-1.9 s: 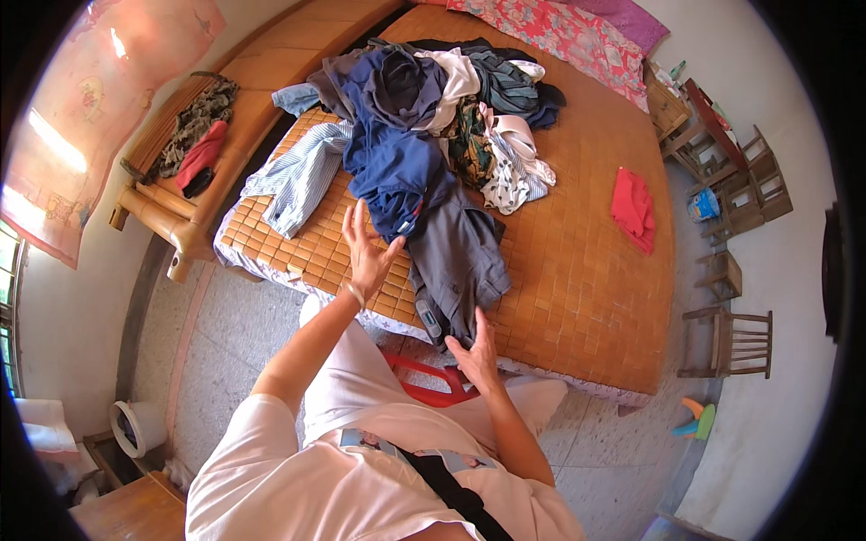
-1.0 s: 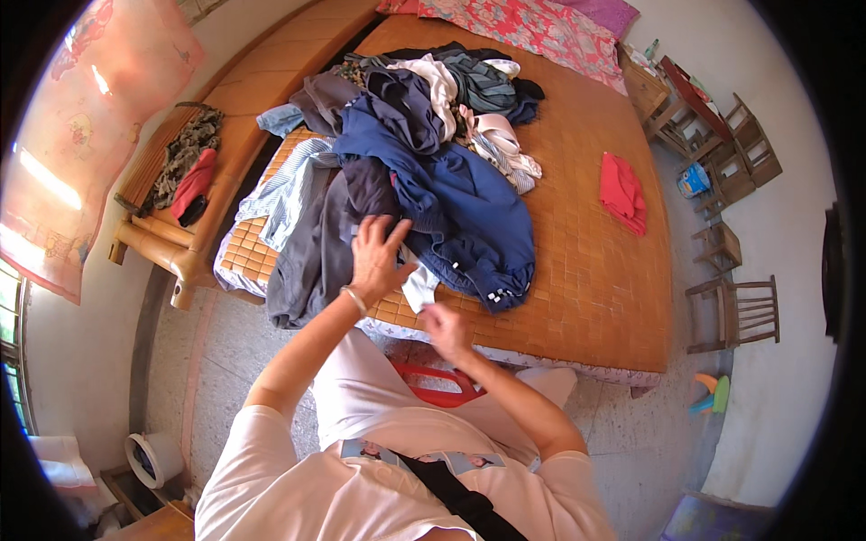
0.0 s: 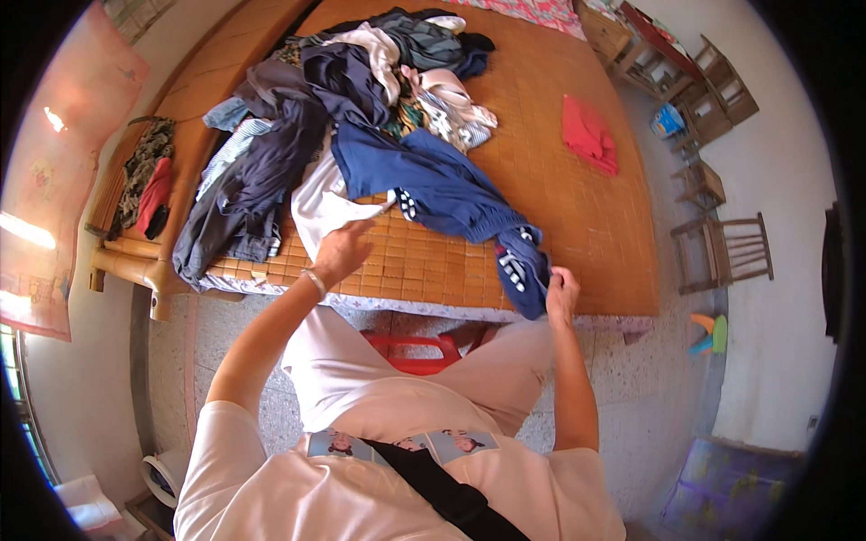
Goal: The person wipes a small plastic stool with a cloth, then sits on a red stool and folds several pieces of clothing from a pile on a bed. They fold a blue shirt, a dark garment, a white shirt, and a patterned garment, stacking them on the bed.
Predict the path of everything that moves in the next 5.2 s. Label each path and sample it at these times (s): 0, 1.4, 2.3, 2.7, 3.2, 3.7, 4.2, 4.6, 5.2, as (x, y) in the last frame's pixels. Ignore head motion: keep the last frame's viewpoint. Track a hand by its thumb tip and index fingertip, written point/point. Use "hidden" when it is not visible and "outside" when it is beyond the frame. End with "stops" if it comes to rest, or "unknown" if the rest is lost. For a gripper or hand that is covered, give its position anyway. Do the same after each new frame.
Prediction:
navy shorts with checkered stripes: (440, 189) (527, 105) (544, 53) (466, 220) (444, 249) (477, 222) (449, 253) (397, 268) (371, 284)
left hand: (372, 248)/(372, 223) outside unknown
right hand: (556, 272)/(556, 267) (702, 158)/(701, 151) unknown

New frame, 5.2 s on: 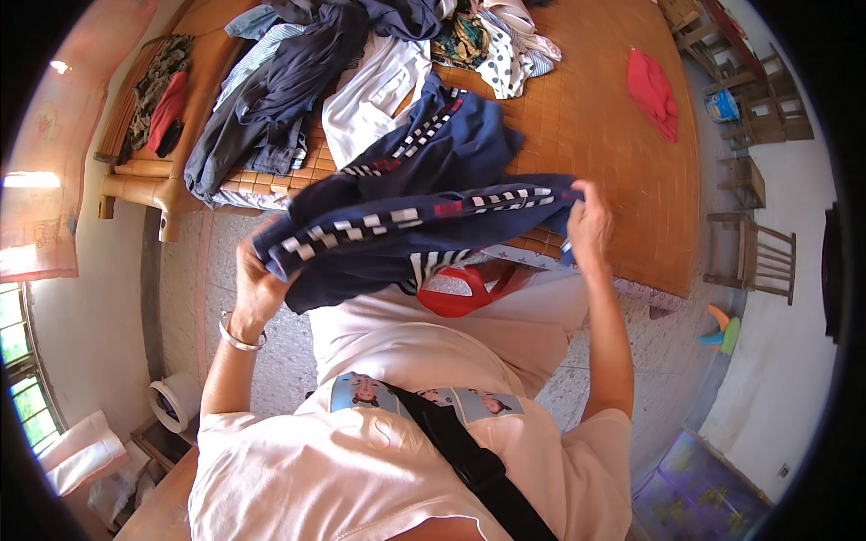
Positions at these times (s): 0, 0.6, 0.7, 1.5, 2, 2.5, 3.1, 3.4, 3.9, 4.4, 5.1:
navy shorts with checkered stripes: (413, 210) (412, 207) (409, 207) (519, 70) (535, 172) (533, 173) (532, 174) (529, 175) (528, 169) (497, 166) (486, 161)
left hand: (311, 255)/(305, 229) (325, 319)/(326, 300) (319, 320)/(322, 298) (305, 38)/(302, 13) (368, 191)/(387, 182) (391, 192)/(400, 171) (384, 151)/(391, 126) (383, 206)/(391, 177) (413, 216)/(423, 190) (416, 213)/(426, 185) (508, 226)/(526, 201)
right hand: (574, 202)/(572, 185) (446, 125)/(444, 86) (450, 128)/(450, 92) (707, 122)/(713, 113) (618, 252)/(624, 247) (633, 236)/(638, 235) (654, 209)/(661, 208) (623, 240)/(627, 243) (640, 191)/(645, 190) (534, 187)/(538, 176) (547, 182)/(552, 178)

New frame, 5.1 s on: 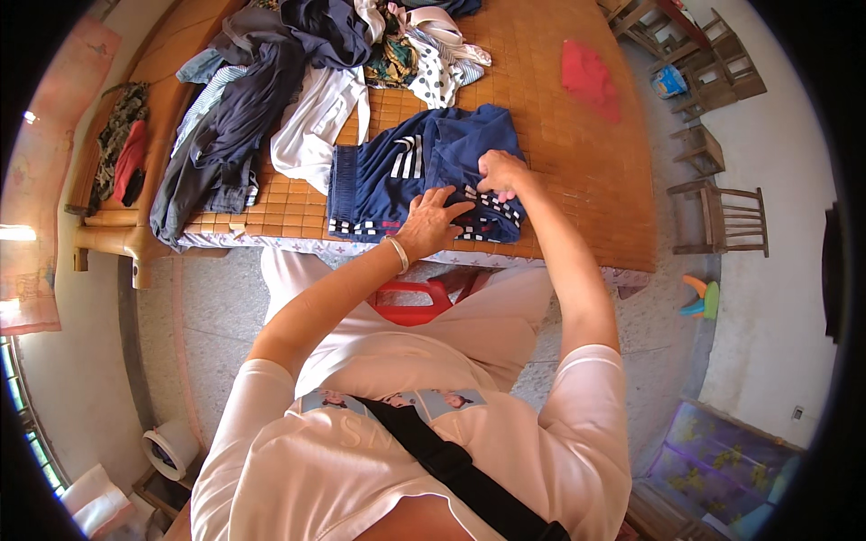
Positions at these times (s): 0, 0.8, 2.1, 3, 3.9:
navy shorts with checkered stripes: (426, 173) (425, 175) (352, 168) (358, 175) (375, 178)
left hand: (455, 231)/(469, 205) (449, 250)/(458, 234) (307, 222)/(308, 217) (328, 212)/(340, 213) (363, 224)/(367, 218)
right hand: (488, 184)/(493, 179) (476, 185)/(491, 163) (331, 206)/(353, 171) (368, 223)/(354, 192) (374, 248)/(371, 204)

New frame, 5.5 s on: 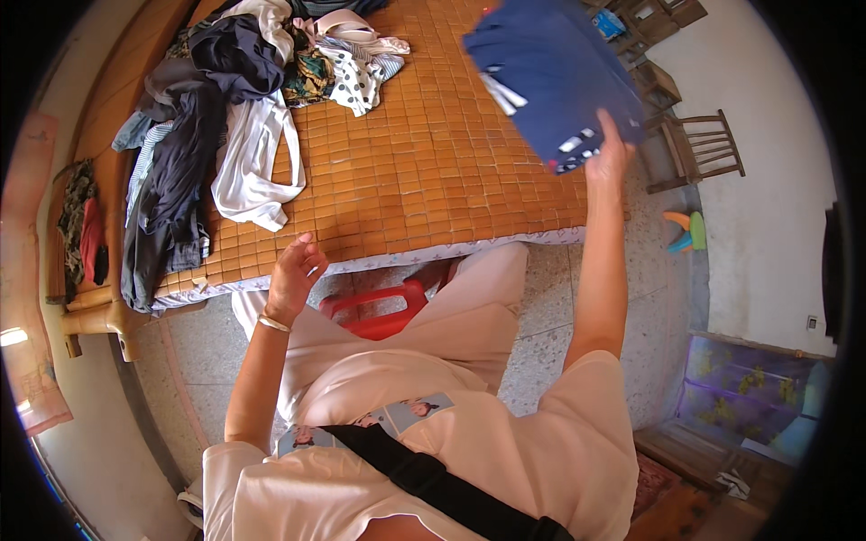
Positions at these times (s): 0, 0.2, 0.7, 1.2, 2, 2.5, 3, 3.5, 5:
navy shorts with checkered stripes: (555, 78) (584, 158) stops
dark navy underwear: (187, 151) (187, 151) (187, 151) (185, 168) (324, 188) (364, 182) (384, 150) (378, 104) (379, 216)
left hand: (301, 239)/(309, 238) (301, 240)/(307, 238) (267, 220)/(266, 212) (174, 218)/(150, 207) (365, 259)/(369, 240) (267, 159)/(264, 151) (227, 113)/(239, 101) (261, 149)/(253, 137) (306, 286)/(304, 275)
right hand: (602, 108)/(612, 100) (603, 187)/(610, 192) (565, 189)/(575, 173) (521, 209)/(541, 187) (392, 223)/(388, 219) (449, 205)/(439, 179) (527, 102)/(510, 89) (528, 115)/(530, 89) (478, 258)/(478, 234)

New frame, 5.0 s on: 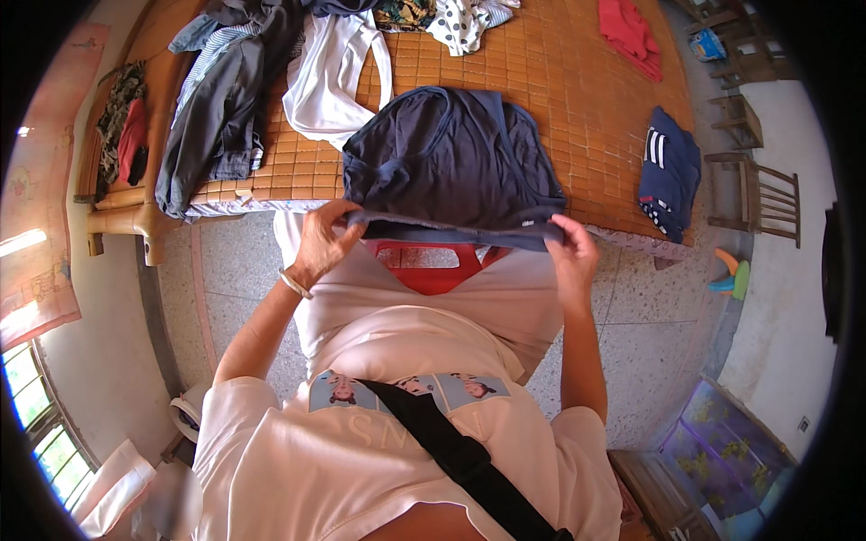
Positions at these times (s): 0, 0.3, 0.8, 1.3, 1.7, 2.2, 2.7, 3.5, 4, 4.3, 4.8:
dark navy underwear: (453, 165) (458, 134) (465, 122) (466, 129) (427, 111) (424, 122) (441, 130) (702, 172) (684, 166) stops
dark navy underwear: (338, 5) (338, 5) (338, 5) (338, 5) (338, 5) (338, 5) (338, 5) (338, 5) (338, 5) (338, 5) outside
left hand: (360, 222)/(360, 210) (373, 93)/(371, 102) (435, 155)/(442, 119) (470, 184)/(475, 150) (374, 154)/(365, 131) (372, 164)/(359, 141) (368, 172)/(356, 146) (398, 220)/(415, 163) (405, 218)/(433, 158) (407, 220)/(438, 151) (408, 224)/(441, 153)
right hand: (548, 238)/(554, 214) (563, 134)/(567, 120) (549, 157)/(572, 151) (563, 129)/(571, 122) (406, 121)/(415, 100) (393, 170)/(401, 119) (452, 157)/(419, 126) (680, 165)/(701, 161) (631, 143)/(648, 131) (485, 76)/(491, 61) (360, 42)/(358, 27)

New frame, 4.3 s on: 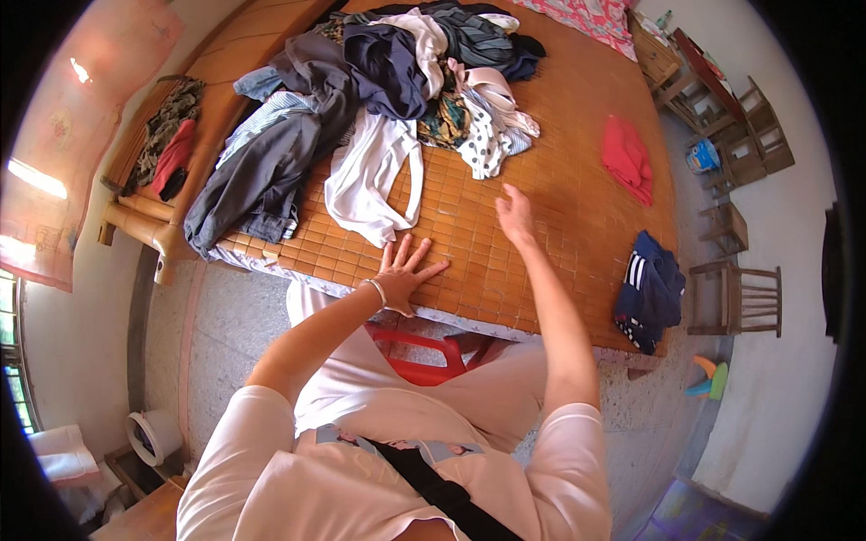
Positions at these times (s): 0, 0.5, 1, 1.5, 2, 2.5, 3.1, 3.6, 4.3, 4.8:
dark navy underwear: (387, 70) (382, 64) (402, 165) (490, 265) (501, 274) (469, 285) (463, 283) (466, 274) (461, 267) (442, 298)
left hand: (408, 318)/(446, 263) (408, 321)/(448, 265) (411, 319)/(450, 262) (440, 294)/(441, 256) (419, 235)/(421, 222) (408, 229)/(422, 216) (418, 229)/(430, 208) (445, 209)/(457, 213) (429, 235)/(442, 242) (448, 289)/(455, 251)
right hand: (498, 201)/(505, 187) (399, 147)/(399, 132) (469, 231)/(478, 229) (531, 297)/(536, 292) (514, 260)/(515, 260) (524, 254)/(523, 247) (522, 239)/(522, 225) (528, 254)/(531, 240) (477, 249)/(476, 250) (470, 271)/(462, 270)

